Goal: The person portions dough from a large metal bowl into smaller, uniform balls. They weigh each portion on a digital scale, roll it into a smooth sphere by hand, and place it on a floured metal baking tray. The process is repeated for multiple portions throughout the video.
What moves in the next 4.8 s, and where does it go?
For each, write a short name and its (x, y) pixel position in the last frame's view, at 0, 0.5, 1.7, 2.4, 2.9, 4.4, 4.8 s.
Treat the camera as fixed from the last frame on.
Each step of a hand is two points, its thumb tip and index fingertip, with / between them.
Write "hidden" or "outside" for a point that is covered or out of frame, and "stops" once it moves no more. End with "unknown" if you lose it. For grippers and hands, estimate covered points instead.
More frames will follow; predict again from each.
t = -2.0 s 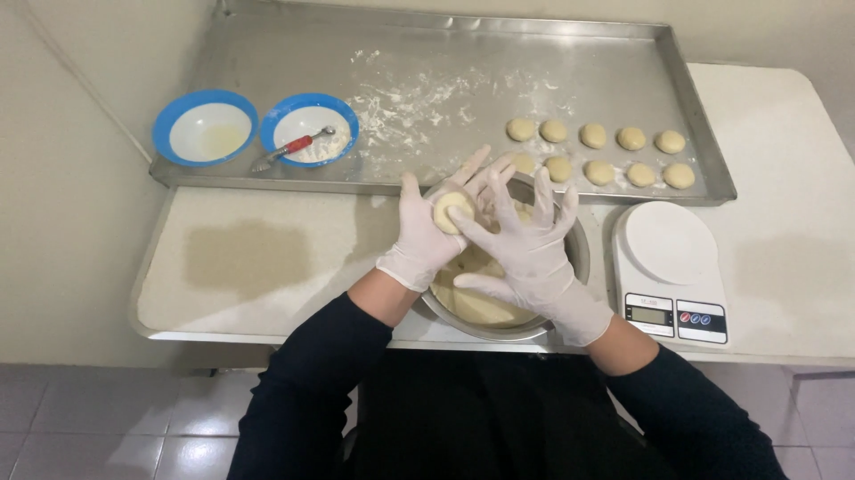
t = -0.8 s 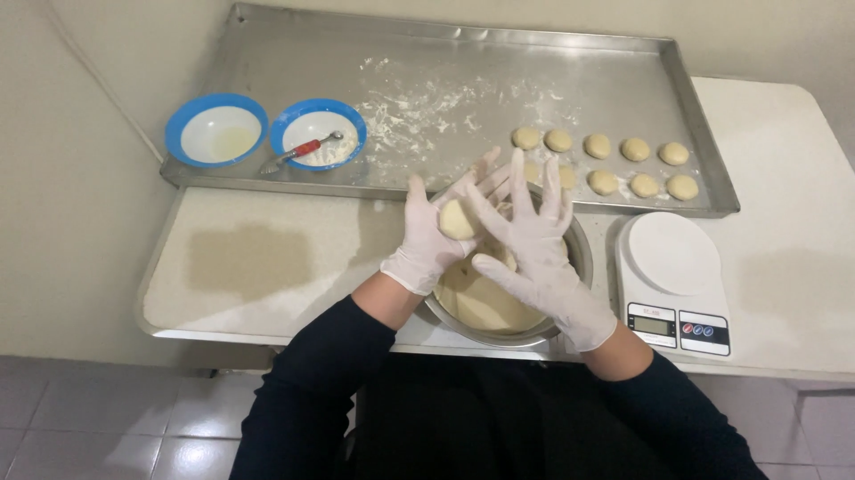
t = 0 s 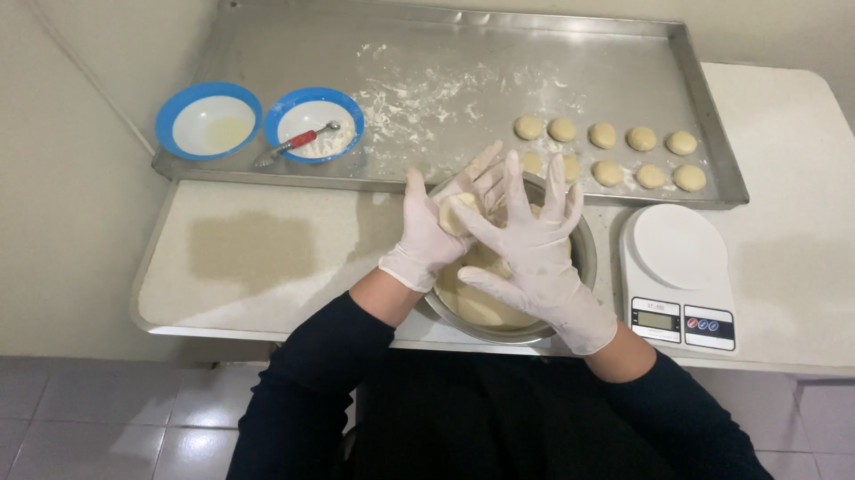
right hand: (455, 277)/(453, 207) (454, 267)/(453, 193) (458, 266)/(458, 192) (466, 251)/(447, 189) (460, 273)/(458, 178) (456, 261)/(447, 199) (457, 259)/(449, 203)

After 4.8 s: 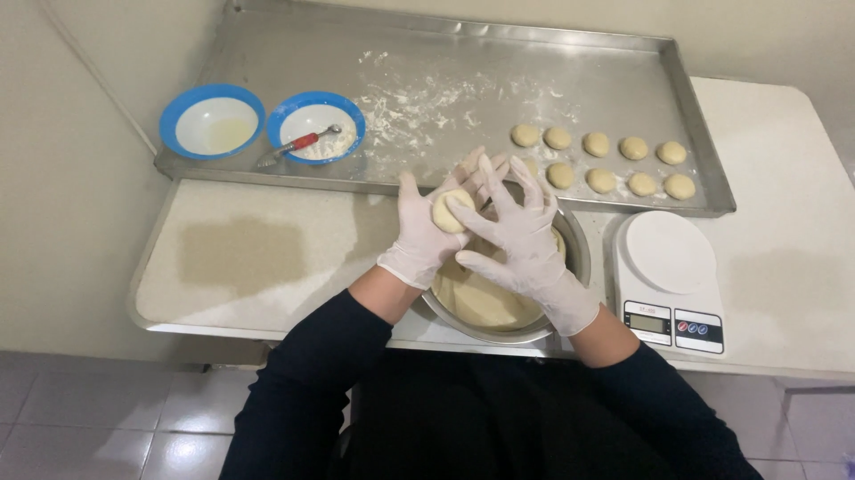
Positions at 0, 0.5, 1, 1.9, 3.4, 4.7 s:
left hand: (395, 166)/(481, 149) (407, 167)/(490, 156) (401, 168)/(485, 155) (405, 167)/(488, 153) (407, 153)/(498, 132) (416, 162)/(498, 142)
right hand: (455, 262)/(448, 207) (458, 257)/(453, 200) (457, 262)/(455, 200) (458, 255)/(461, 192) (474, 267)/(477, 189) (475, 258)/(486, 180)

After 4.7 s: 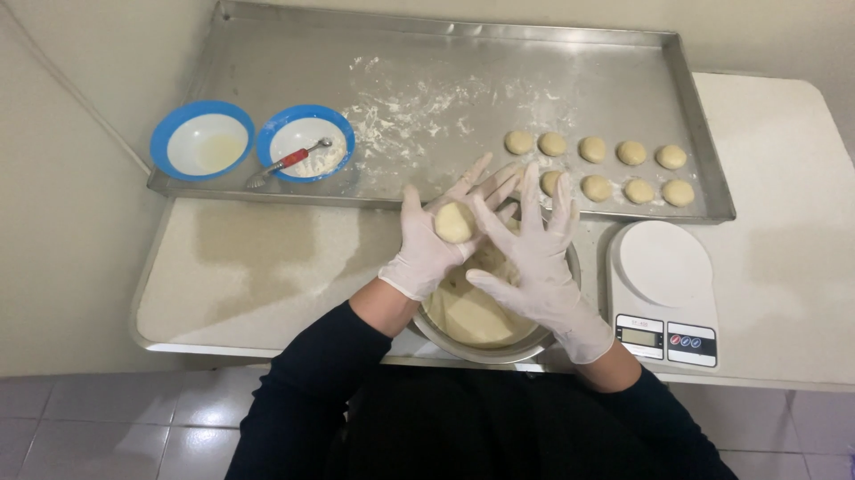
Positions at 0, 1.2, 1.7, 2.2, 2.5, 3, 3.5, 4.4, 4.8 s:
pale round dough ball: (453, 221) (463, 230) (457, 226) (459, 228) (464, 235) (460, 231) stops
left hand: (404, 180)/(487, 159) (422, 177)/(504, 177) (411, 183)/(490, 174) (411, 183)/(491, 174) (415, 173)/(501, 179) (409, 179)/(492, 177) stops
right hand: (462, 281)/(472, 203) (473, 267)/(465, 205) (472, 270)/(463, 211) (458, 282)/(448, 223) (468, 264)/(476, 193) (461, 266)/(460, 218) (470, 258)/(470, 206) (458, 273)/(457, 222) (445, 285)/(445, 229)

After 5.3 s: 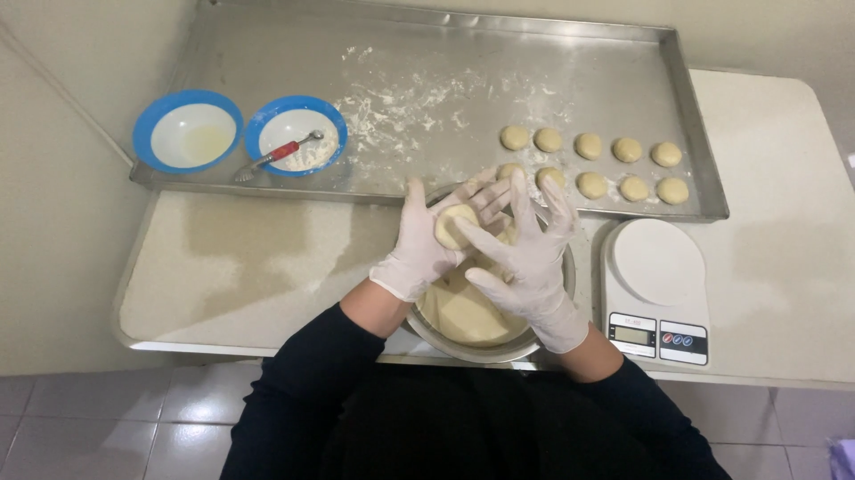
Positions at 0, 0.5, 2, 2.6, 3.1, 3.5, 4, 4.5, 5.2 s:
left hand: (402, 171)/(496, 169) (407, 171)/(496, 171) (404, 180)/(488, 176) (404, 173)/(499, 169) (387, 173)/(490, 160) (385, 177)/(482, 166) (401, 177)/(488, 166) (397, 171)/(484, 161) (408, 176)/(500, 172)
right hand: (466, 276)/(458, 223) (454, 275)/(457, 212) (448, 284)/(444, 227) (453, 279)/(453, 215) (463, 269)/(468, 208) (449, 279)/(448, 224) (445, 288)/(439, 231) (445, 289)/(438, 238) (453, 281)/(451, 223)

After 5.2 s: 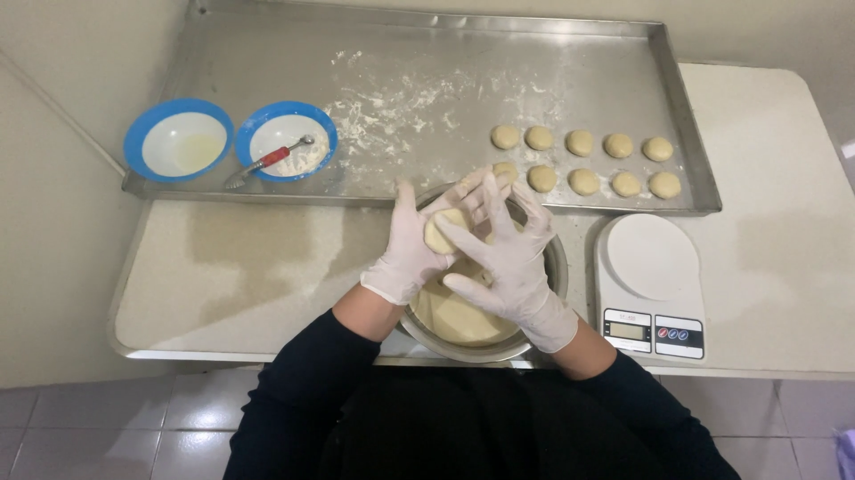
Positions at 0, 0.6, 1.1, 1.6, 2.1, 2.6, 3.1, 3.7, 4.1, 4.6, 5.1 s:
pale round dough ball: (446, 231) (438, 228) (433, 231) (439, 234) (428, 224) (421, 221) (415, 217) (429, 224) (426, 221) (449, 243) (456, 250)
left hand: (396, 178)/(488, 171) (388, 170)/(481, 156) (375, 166)/(471, 143) (396, 170)/(485, 163) (357, 180)/(451, 135) (350, 183)/(435, 135) (344, 186)/(421, 135) (359, 174)/(458, 143) (364, 175)/(452, 142) (414, 174)/(499, 192) (427, 178)/(500, 209)
right hand: (443, 282)/(439, 224) (442, 275)/(440, 205) (465, 272)/(456, 197) (464, 273)/(451, 208) (444, 292)/(448, 199) (445, 321)/(438, 218) (452, 303)/(438, 227) (446, 284)/(450, 215) (431, 293)/(430, 223) (441, 284)/(448, 220) (456, 264)/(462, 211)

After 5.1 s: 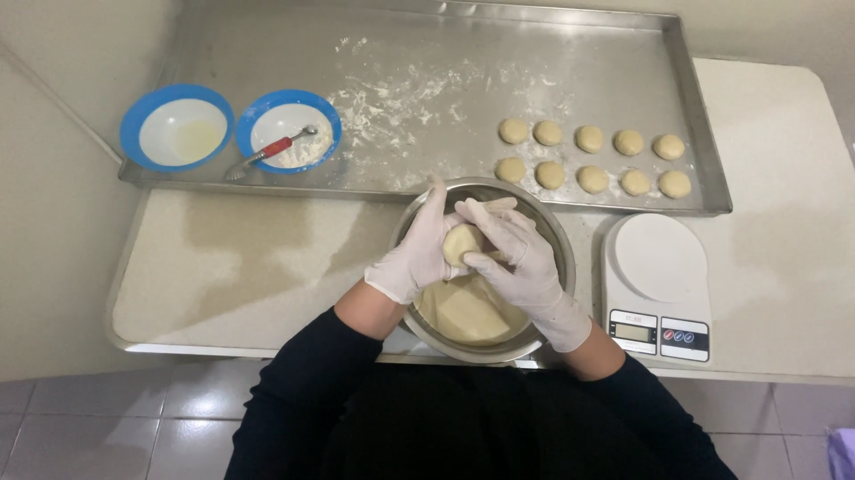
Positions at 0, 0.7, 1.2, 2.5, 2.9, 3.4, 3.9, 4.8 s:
pale round dough ball: (462, 245) (465, 242) (473, 246) (494, 206) (496, 211) (490, 200) (480, 184) (478, 180)
left hand: (434, 170)/(509, 204) (419, 174)/(502, 199) (425, 175)/(504, 201) (434, 165)/(502, 181) (426, 164)/(501, 191) (409, 159)/(492, 180) (398, 156)/(480, 164) (387, 154)/(471, 160)
right hand: (463, 260)/(470, 206) (459, 259)/(464, 205) (465, 269)/(467, 238) (484, 216)/(496, 165) (483, 248)/(487, 179) (484, 231)/(495, 164) (473, 243)/(491, 150) (459, 250)/(453, 193)

